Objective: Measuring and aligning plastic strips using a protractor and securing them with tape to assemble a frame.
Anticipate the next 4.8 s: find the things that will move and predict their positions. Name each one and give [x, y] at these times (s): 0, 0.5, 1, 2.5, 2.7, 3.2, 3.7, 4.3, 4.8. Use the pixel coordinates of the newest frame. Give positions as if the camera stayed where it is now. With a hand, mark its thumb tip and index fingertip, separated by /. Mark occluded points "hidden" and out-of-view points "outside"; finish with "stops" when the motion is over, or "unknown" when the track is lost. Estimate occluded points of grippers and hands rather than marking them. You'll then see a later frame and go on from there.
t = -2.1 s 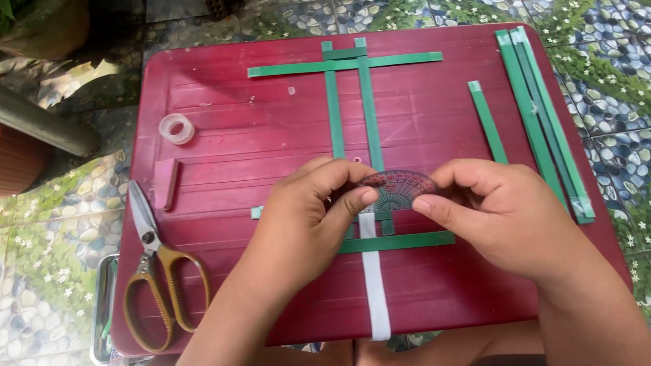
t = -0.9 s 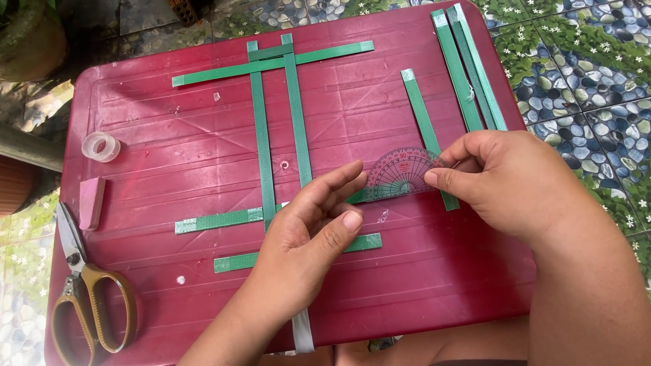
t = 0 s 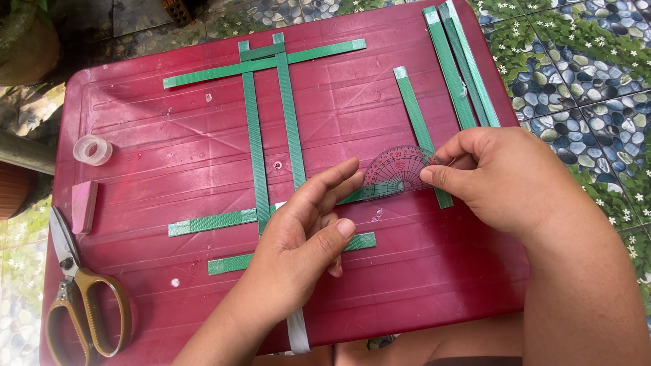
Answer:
clear plastic protractor: [398, 172] [398, 171] [389, 160] hidden hidden hidden hidden hidden hidden
short green plastic strip: [242, 262] [242, 262] [242, 262] [242, 262] [242, 262] [256, 250] stops
left hand: [351, 222]/[354, 165] [351, 220]/[354, 163] [335, 215]/[336, 151] [200, 275]/[211, 252] [195, 274]/[212, 255] [195, 272]/[210, 259] [195, 269]/[208, 263] [196, 268]/[212, 263] [200, 270]/[212, 260]
right hand: [425, 173]/[431, 177] [424, 174]/[430, 177] [418, 162]/[426, 167] [372, 250]/[372, 226] [373, 251]/[374, 229] stops

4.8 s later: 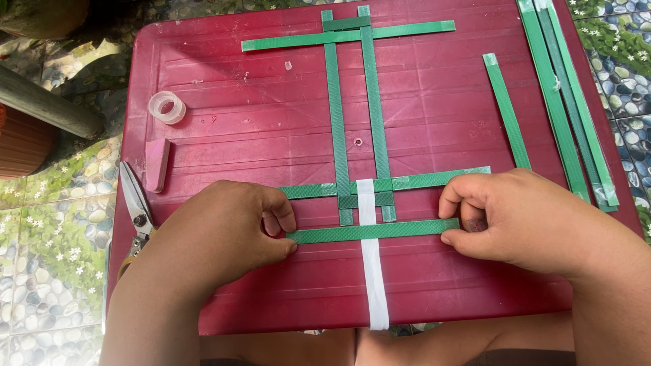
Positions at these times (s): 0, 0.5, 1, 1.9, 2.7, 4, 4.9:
left hand: [281, 248]/[289, 240] [305, 197]/[303, 196] [301, 168]/[318, 136] [315, 175]/[335, 147] stops

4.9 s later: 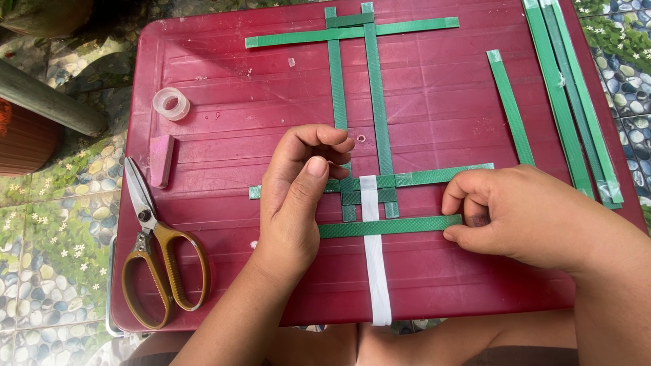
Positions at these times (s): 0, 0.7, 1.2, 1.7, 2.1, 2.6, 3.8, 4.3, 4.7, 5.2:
left hand: [320, 163]/[339, 139] [320, 163]/[339, 139] [320, 164]/[339, 140] [320, 164]/[339, 140] [322, 165]/[340, 141] [323, 165]/[342, 142] [321, 161]/[343, 145] [321, 159]/[345, 147] [317, 160]/[341, 149] [313, 161]/[338, 152]
right hand: [452, 236]/[456, 226] [452, 236]/[456, 224] [452, 236]/[456, 224] [452, 236]/[457, 226] [452, 236]/[457, 226] [453, 236]/[457, 226] [450, 236]/[453, 220] [439, 245]/[446, 249] [417, 251]/[430, 268] outside/[375, 329]

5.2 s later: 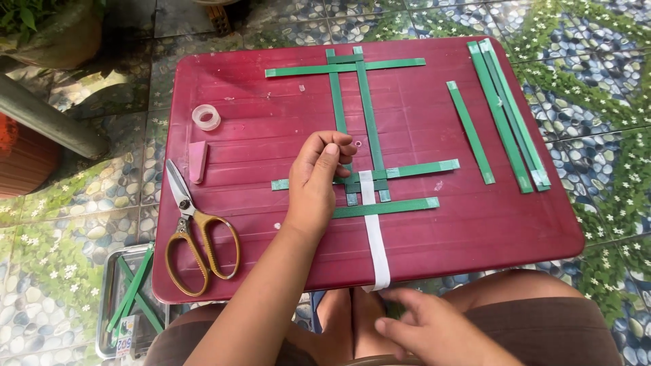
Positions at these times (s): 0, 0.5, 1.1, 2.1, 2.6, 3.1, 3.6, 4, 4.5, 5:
clear plastic protractor: hidden hidden hidden hidden [484, 330] [523, 309] hidden hidden hidden hidden
white ribbon: [380, 264] [380, 264] [380, 264] [387, 264] [435, 244] [452, 234] [402, 267] stops
green plastic strip frame: [355, 124] [355, 124] [355, 124] [355, 124] [360, 125] [374, 133] [373, 131] [363, 126] [357, 122] [356, 123]
left hand: [333, 148]/[348, 144] [334, 148]/[351, 145] [336, 146]/[353, 145] [335, 147]/[354, 147] [339, 150]/[358, 150] [339, 149]/[358, 150] [340, 148]/[357, 148] [342, 148]/[359, 147] stops
right hand: [377, 324]/[376, 298] [372, 301]/[368, 312] [374, 297]/[370, 304] [366, 301]/[356, 300] [450, 263]/[427, 272] [466, 246]/[444, 264] [460, 209]/[454, 181] [455, 185]/[448, 170] [452, 175]/[443, 161] [450, 175]/[441, 162]

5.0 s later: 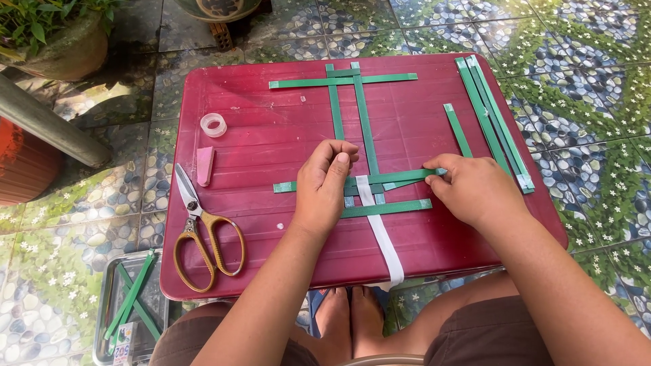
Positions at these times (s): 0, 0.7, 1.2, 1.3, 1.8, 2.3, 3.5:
white ribbon: [393, 259] [393, 259] [401, 248] [403, 248] [429, 215] [448, 174] [379, 257]
right hand: [438, 177]/[431, 166] [395, 267]/[413, 258] [412, 258]/[418, 267] [417, 255]/[418, 264] [439, 218]/[441, 215] [455, 169]/[450, 157] [421, 190]/[413, 182]

